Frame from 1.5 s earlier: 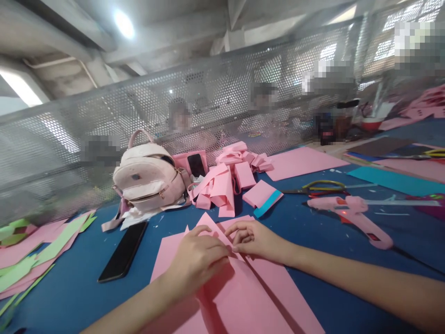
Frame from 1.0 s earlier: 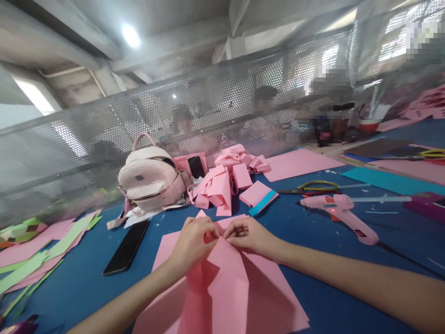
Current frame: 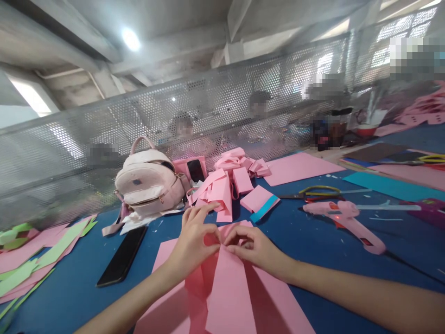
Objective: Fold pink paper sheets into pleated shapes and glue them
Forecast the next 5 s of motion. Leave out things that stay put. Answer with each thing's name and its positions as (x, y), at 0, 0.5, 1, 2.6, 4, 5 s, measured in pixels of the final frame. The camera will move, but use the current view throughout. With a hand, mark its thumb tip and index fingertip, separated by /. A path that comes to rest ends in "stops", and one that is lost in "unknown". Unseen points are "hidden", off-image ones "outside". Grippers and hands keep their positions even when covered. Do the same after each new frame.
creased pink paper sheet: (222, 283) (222, 282) (218, 285) (192, 250) (190, 233) (198, 241)
left hand: (212, 241)/(220, 246) (214, 240)/(219, 248) (215, 239)/(218, 248) (164, 323)/(176, 286) (187, 245)/(196, 243) (192, 254)/(188, 268)
right hand: (226, 248)/(227, 248) (224, 253)/(226, 252) (231, 256)/(225, 256) (219, 248)/(224, 244) (213, 262)/(202, 263) (204, 256)/(215, 261)

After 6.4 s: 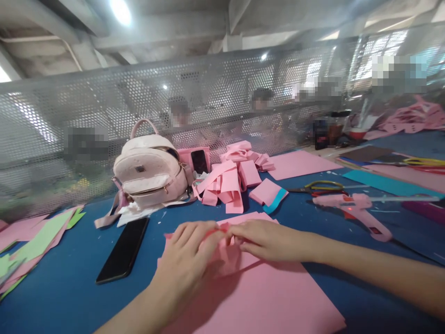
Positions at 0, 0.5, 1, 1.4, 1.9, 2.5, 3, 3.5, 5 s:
creased pink paper sheet: (228, 250) (233, 254) (237, 253) (240, 252) (238, 241) (237, 240) (245, 239) (251, 242) (255, 292)
left hand: (217, 253)/(225, 240) (215, 266)/(213, 271) (221, 265)/(213, 259) (234, 274)/(222, 268) (229, 255)/(225, 262) (233, 254)/(233, 260) (238, 249)/(230, 259) (245, 252)/(250, 260) (268, 282)/(266, 266)
right hand: (242, 245)/(232, 247) (253, 270)/(245, 271) (256, 273)/(245, 274) (261, 270)/(253, 275) (281, 210)/(295, 220) (241, 245)/(248, 258) (248, 247)/(256, 266) (259, 251)/(265, 269) (303, 292)/(319, 322)

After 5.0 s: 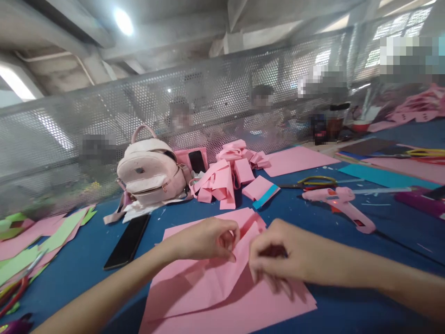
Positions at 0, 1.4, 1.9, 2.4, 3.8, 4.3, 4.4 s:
creased pink paper sheet: (219, 267) (199, 237) (202, 234) (201, 235) (207, 234) stops
left hand: (235, 262)/(234, 249) (208, 293)/(212, 264) (209, 275)/(213, 262) stops
right hand: (252, 265)/(262, 287) (210, 246)/(210, 246) (212, 249)/(212, 244) (213, 250)/(218, 245) (218, 243)/(224, 241) (223, 245)/(225, 244) (222, 245)/(225, 244)

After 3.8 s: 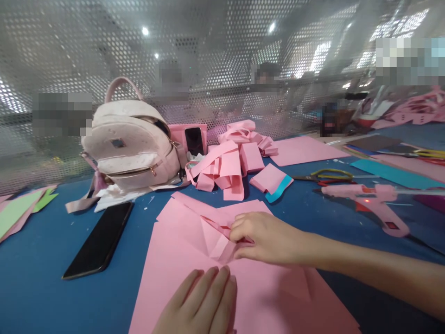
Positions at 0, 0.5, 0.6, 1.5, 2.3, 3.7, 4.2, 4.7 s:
creased pink paper sheet: (221, 238) (221, 239) (220, 239) (223, 241) (228, 240) (234, 236) stops
left hand: (231, 320)/(234, 283) (230, 313)/(233, 278) (229, 312)/(232, 279) stops
right hand: (236, 253)/(249, 251) (242, 254)/(248, 255) (241, 254)/(248, 256) (256, 246)/(248, 264) (254, 243)/(254, 260) (273, 260)/(265, 264) (272, 257)/(261, 261) (265, 269)/(270, 279)

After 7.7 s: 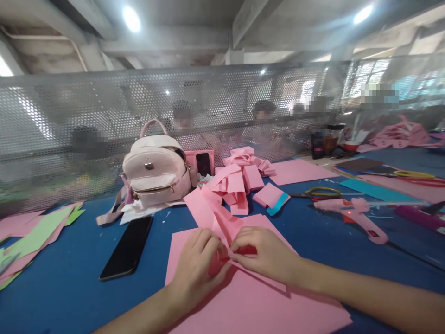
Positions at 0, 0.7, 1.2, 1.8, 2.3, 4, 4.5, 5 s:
creased pink paper sheet: (228, 237) (225, 233) (234, 254) (232, 255) (231, 253) (207, 281) (226, 258) (247, 259)
left hand: (226, 258)/(224, 257) (222, 239)/(224, 244) (223, 248)/(237, 239) (220, 248)/(237, 248) (221, 245)/(233, 251) unknown
right hand: (232, 253)/(231, 257) (242, 233)/(231, 243) (234, 252)/(236, 251) (231, 245)/(231, 245) (237, 233)/(234, 241) (224, 236)/(214, 225) (227, 219)/(227, 220) (245, 223)/(247, 223)

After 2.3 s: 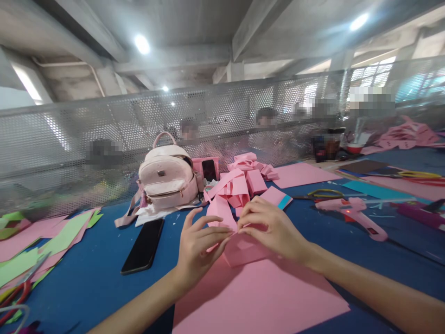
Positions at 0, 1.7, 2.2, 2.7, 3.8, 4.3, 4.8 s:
creased pink paper sheet: (234, 239) (216, 259) (231, 247) (249, 249) (244, 254) (238, 251) (238, 250)
right hand: (239, 224)/(237, 231) (228, 226)/(220, 218) (231, 215)/(231, 216) (248, 219)/(249, 220) (247, 221)/(248, 223) (228, 236)/(213, 210) (220, 223)/(220, 222)

